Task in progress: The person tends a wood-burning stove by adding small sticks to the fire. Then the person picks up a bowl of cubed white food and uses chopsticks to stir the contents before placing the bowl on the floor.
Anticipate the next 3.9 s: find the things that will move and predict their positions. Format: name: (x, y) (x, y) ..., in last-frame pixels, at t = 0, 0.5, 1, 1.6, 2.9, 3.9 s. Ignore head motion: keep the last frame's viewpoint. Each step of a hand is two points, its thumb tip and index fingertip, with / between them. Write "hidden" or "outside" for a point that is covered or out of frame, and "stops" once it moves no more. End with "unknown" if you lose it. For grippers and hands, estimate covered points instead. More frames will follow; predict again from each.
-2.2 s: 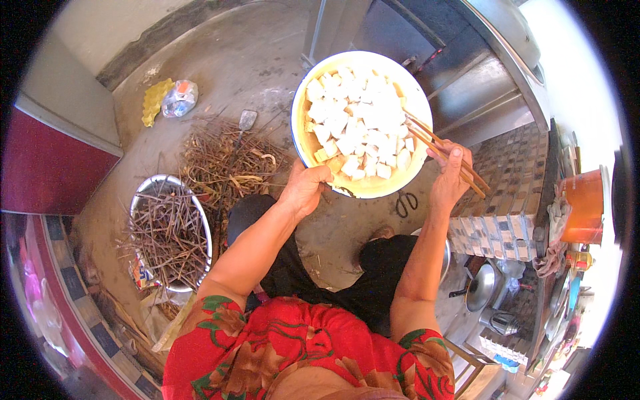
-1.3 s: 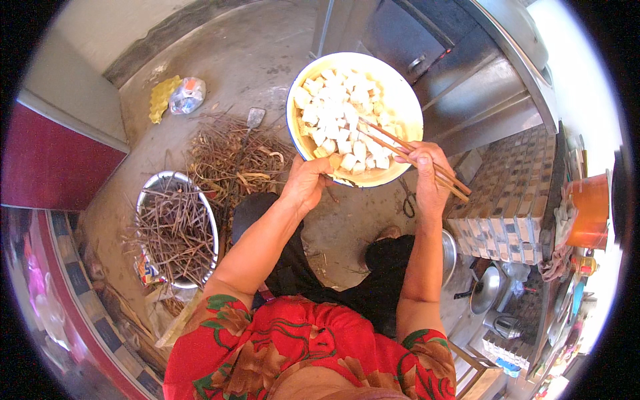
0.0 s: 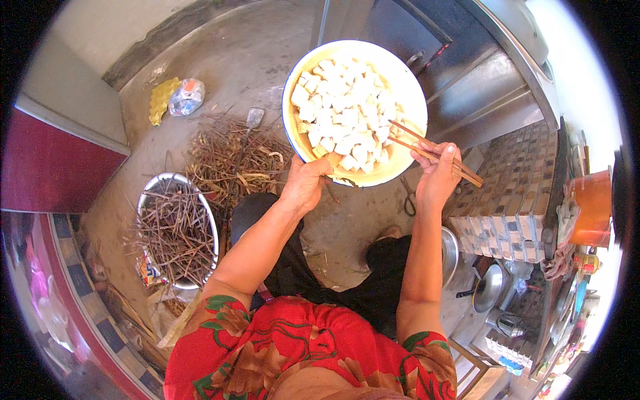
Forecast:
pair of wooden chopsticks: (433, 153) (417, 161) (448, 103) (413, 113) (371, 157) (427, 161)
left hand: (332, 168)/(326, 137) (336, 166)/(333, 138) (340, 165)/(340, 143) (338, 166)/(336, 146) (343, 159)/(344, 142) (332, 162)/(328, 136)
right hand: (451, 147)/(438, 148) (429, 159)/(417, 157) (474, 102)/(458, 102) (421, 106)/(411, 114) (356, 147)/(356, 144) (447, 153)/(434, 156)

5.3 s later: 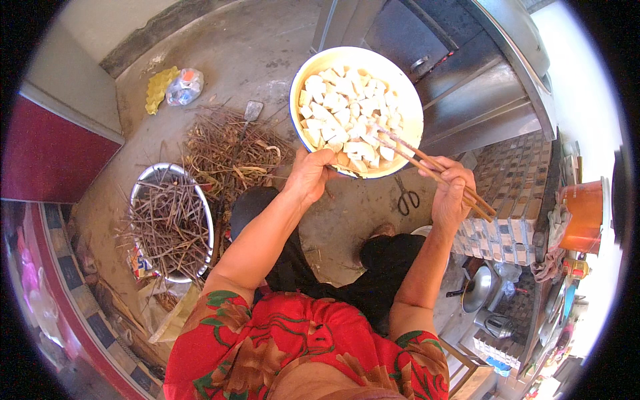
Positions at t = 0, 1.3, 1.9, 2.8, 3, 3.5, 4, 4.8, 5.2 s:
yellow enamel bowl of white cubes: (356, 112) (368, 123) (367, 122) (372, 133) (370, 130) (364, 120) (364, 121) (370, 128) (367, 125)
pair of wooden chopsticks: (434, 172) (433, 166) (436, 166) (420, 163) (418, 172) (396, 190) (366, 179) (424, 165) (450, 166)
left hand: (336, 158)/(336, 133) (338, 168)/(341, 138) (338, 170)/(337, 142) (342, 174)/(346, 149) (341, 173)/(345, 145) (337, 167)/(338, 139) (338, 166)/(338, 139) (342, 169)/(344, 143) (338, 171)/(337, 142)
right hand: (455, 179)/(442, 174) (464, 167)/(445, 160) (451, 159)/(437, 158) (443, 163)/(427, 161) (431, 172)/(416, 170) (393, 193)/(390, 191) (353, 189)/(362, 181) (440, 169)/(428, 163) (470, 174)/(457, 166)

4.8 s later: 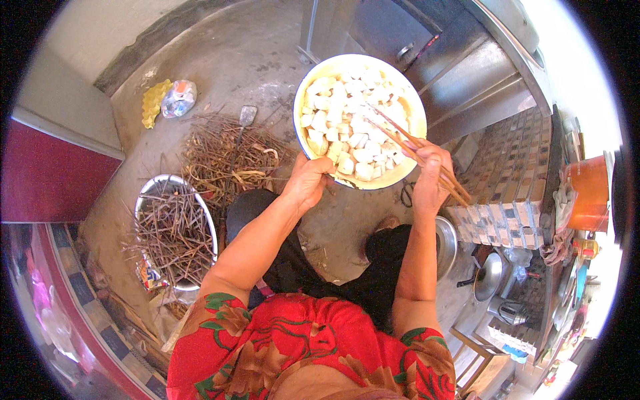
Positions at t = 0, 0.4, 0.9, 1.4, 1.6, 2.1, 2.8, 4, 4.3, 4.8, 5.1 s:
yellow enamel bowl of white cubes: (360, 121) (357, 119) (365, 130) (356, 127) (357, 125) (361, 129) (346, 113) (365, 131) (361, 129) stops
pair of wooden chopsticks: (417, 153) (444, 152) (420, 149) (413, 148) (406, 152) (374, 159) (438, 163) (414, 153) (405, 153) (412, 154) (371, 153)
right hand: (433, 156)/(421, 151) (466, 158)/(452, 152) (433, 142)/(420, 144) (437, 144)/(422, 147) (427, 151)/(409, 152) (372, 152)/(368, 154) (461, 155)/(445, 161) (433, 148)/(418, 150) (414, 143)/(401, 147) (426, 153)/(413, 151) (369, 153)/(369, 149)

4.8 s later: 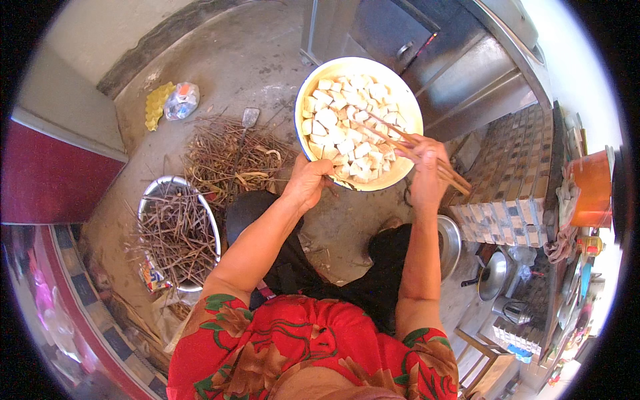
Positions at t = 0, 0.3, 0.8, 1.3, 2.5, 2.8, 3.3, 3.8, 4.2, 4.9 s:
yellow enamel bowl of white cubes: (359, 124) (359, 128) (365, 133) (358, 123) (350, 115) (351, 117) (360, 128) (360, 127) (354, 119) (344, 114)
pair of wooden chopsticks: (412, 152) (371, 151) (411, 157) (395, 172) (444, 157) (430, 155) (410, 152) (414, 149) (426, 167) (384, 184)
left hand: (332, 170)/(331, 144) (333, 168)/(335, 147) (335, 171)/(337, 150) (332, 169)/(331, 142) (329, 162)/(328, 140) (329, 167)/(321, 138) (334, 173)/(332, 147) (334, 166)/(335, 146) (331, 163)/(331, 140) (324, 160)/(324, 137)
right hand: (426, 150)/(413, 149) (369, 151)/(369, 148) (409, 146)/(404, 147) (387, 169)/(384, 168) (460, 154)/(447, 151) (437, 144)/(425, 149) (416, 141)/(404, 144) (430, 146)/(418, 146) (460, 167)/(444, 167) (375, 183)/(375, 178)

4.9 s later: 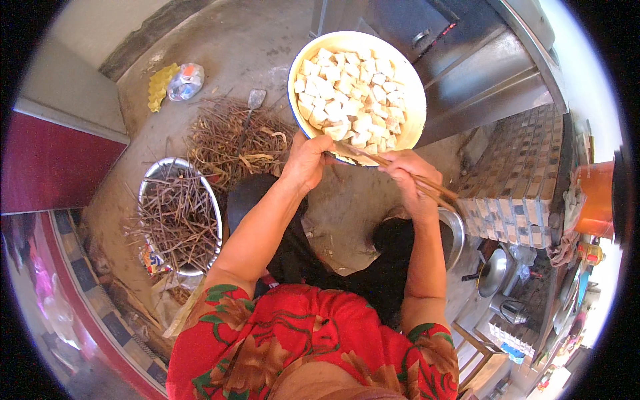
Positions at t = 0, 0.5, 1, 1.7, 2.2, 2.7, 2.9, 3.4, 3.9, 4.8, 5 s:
yellow enamel bowl of white cubes: (357, 98) (363, 99) (372, 107) (364, 101) (351, 89) (354, 93) (354, 95) (361, 99) (364, 105) stops
pair of wooden chopsticks: (396, 173) (387, 163) (399, 154) (440, 150) (445, 149) (446, 145) (441, 142) (430, 141) (416, 155) (366, 152) (346, 151)
right hand: (387, 171)/(387, 166) (372, 159)/(374, 152) (386, 144)/(389, 139) (456, 148)/(443, 146) (468, 145)/(454, 145) (465, 141)/(450, 141) (458, 138)/(445, 138) (440, 132)/(426, 135) (407, 146)/(402, 145) (374, 173)/(375, 167) (344, 174)/(349, 164)

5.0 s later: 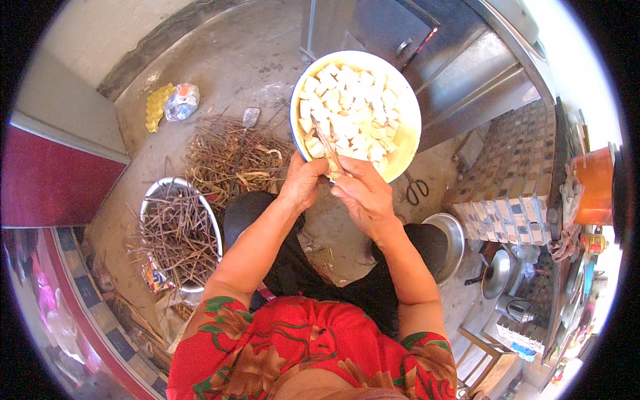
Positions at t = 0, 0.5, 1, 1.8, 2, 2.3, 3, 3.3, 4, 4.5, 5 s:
yellow enamel bowl of white cubes: (355, 119) (365, 130) (371, 134) (361, 125) (365, 133) (361, 132) (368, 137) (370, 141) (333, 109) (339, 112) (363, 131)
pair of wooden chopsticks: (335, 165) (342, 174) (383, 154) (448, 153) (442, 147) (434, 146) (415, 146) (407, 140) (442, 163) (415, 159) (413, 158)
left hand: (329, 166)/(330, 144) (335, 168)/(334, 145) (340, 176)/(341, 147) (335, 172)/(334, 144) (338, 175)/(338, 147) (335, 174)/(336, 149) (337, 175)/(340, 151) (342, 178)/(344, 151) (321, 157)/(315, 132) (325, 162)/(321, 137) (336, 175)/(336, 147)
right hand: (334, 188)/(338, 178) (332, 175)/(336, 164) (378, 154)/(381, 151) (462, 147)/(451, 143) (456, 140)/(445, 140) (451, 142)/(439, 144) (440, 148)/(423, 147) (421, 134)/(407, 138) (463, 154)/(447, 159) (429, 147)/(416, 153) (421, 143)/(407, 146)

